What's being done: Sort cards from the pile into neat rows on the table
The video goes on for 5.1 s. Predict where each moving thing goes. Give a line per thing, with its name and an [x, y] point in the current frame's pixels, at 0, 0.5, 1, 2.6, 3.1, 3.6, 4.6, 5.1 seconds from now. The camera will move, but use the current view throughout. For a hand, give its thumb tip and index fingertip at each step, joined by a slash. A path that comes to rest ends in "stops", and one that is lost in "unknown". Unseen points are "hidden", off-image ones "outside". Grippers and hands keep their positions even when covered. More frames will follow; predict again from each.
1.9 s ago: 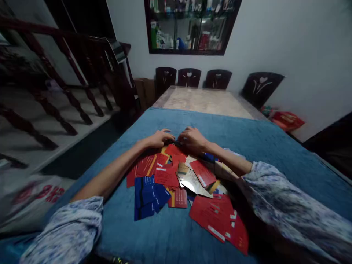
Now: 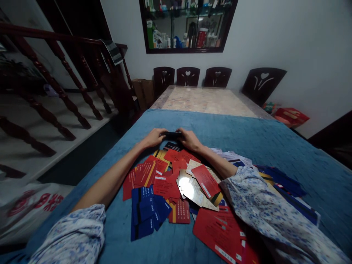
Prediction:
black card: [173, 136] [174, 134] [175, 132] [184, 119] stops
left hand: [165, 136]/[170, 134] [166, 139]/[173, 129] [168, 138]/[173, 130] [177, 122]/[181, 121] unknown
right hand: [180, 139]/[174, 133] [180, 140]/[174, 131] [180, 140]/[176, 130] [188, 122]/[188, 120] [187, 122]/[188, 119] [190, 122]/[188, 119] [192, 140]/[190, 144] [190, 150]/[188, 152]

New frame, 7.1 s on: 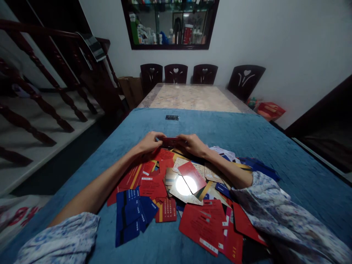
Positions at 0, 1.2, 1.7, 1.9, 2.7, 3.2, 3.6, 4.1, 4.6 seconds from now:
red card with logo: [172, 142] [171, 137] [172, 133] [171, 131] [171, 125] stops
left hand: [160, 143]/[167, 142] [166, 143]/[167, 131] [166, 139]/[169, 129] [166, 136]/[169, 127] [165, 129]/[167, 125] [164, 129]/[166, 127] unknown
right hand: [178, 143]/[174, 142] [177, 144]/[174, 133] [178, 140]/[176, 133] [176, 137]/[176, 130] [174, 130]/[175, 126] [173, 129]/[175, 127] [174, 130]/[175, 126] [174, 129]/[175, 126] [176, 129]/[175, 123]

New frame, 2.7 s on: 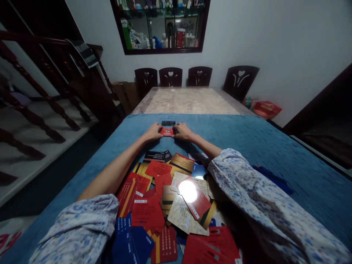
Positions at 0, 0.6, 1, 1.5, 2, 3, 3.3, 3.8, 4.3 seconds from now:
right hand: [171, 137]/[172, 133] [171, 136]/[173, 134] [171, 137]/[172, 132] [171, 136]/[172, 132] [173, 136]/[172, 129] [181, 148]/[178, 149] [183, 158]/[180, 158] [183, 161]/[180, 161] [181, 167]/[180, 161]

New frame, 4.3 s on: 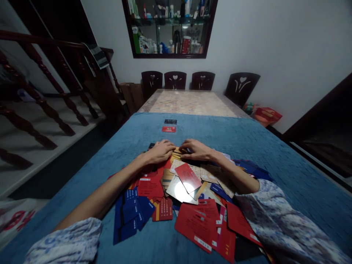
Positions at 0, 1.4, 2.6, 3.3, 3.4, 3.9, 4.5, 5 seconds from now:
gold card: [177, 151] [176, 145] [172, 139] [167, 139] stops
left hand: [172, 151]/[178, 151] [166, 147]/[175, 142] [165, 144]/[169, 133] [159, 143]/[162, 137] stops
right hand: [180, 158]/[179, 153] [184, 144]/[178, 141] [178, 145]/[176, 135] [172, 144]/[172, 138] [171, 143]/[172, 138] stops

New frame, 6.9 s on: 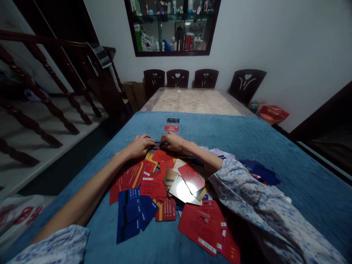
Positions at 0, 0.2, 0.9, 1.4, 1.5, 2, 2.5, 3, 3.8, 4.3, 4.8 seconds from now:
black card: [157, 144] [156, 145] [152, 143] [151, 142] [151, 141] [149, 137] [150, 139] [150, 138] [158, 129] [168, 122] [172, 120]
left hand: [150, 147]/[156, 148] [148, 147]/[155, 148] [148, 148]/[153, 145] [145, 144]/[150, 144] [144, 142]/[149, 142] [145, 142]/[150, 135] [144, 143]/[148, 136] [145, 144]/[149, 134] [153, 136]/[155, 126] [162, 127]/[165, 119] [166, 124]/[169, 119]
right hand: [163, 147]/[160, 148] [161, 148]/[158, 148] [159, 148]/[155, 146] [157, 141]/[158, 144] [157, 139]/[158, 143] [157, 137]/[152, 134] [158, 139]/[153, 134] [158, 142]/[154, 133] [165, 135]/[164, 126] [173, 127]/[173, 121] [178, 124]/[177, 120]

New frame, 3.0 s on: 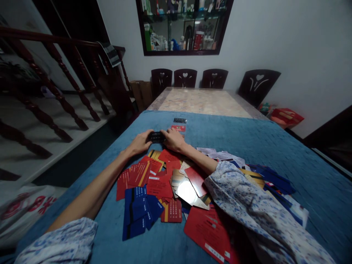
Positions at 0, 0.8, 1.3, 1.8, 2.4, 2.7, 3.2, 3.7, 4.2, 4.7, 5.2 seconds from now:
black card: [157, 136] [165, 128] [174, 122] [179, 120] stops
left hand: [151, 143]/[155, 133] [159, 135]/[162, 125] [168, 127]/[171, 118] [173, 123]/[176, 118] [174, 123]/[176, 120] [174, 123]/[176, 121] [173, 123]/[176, 122] [174, 124]/[176, 121] [170, 123]/[172, 118] [164, 127]/[166, 128] [163, 140]/[162, 142]
right hand: [165, 141]/[161, 132] [172, 135]/[171, 125] [180, 126]/[180, 121] [184, 124]/[183, 120] [186, 123]/[184, 121] [185, 123]/[184, 122] [185, 123]/[184, 122] [185, 123]/[184, 122] [186, 123]/[184, 120] [185, 122]/[181, 123] [178, 136]/[175, 138]

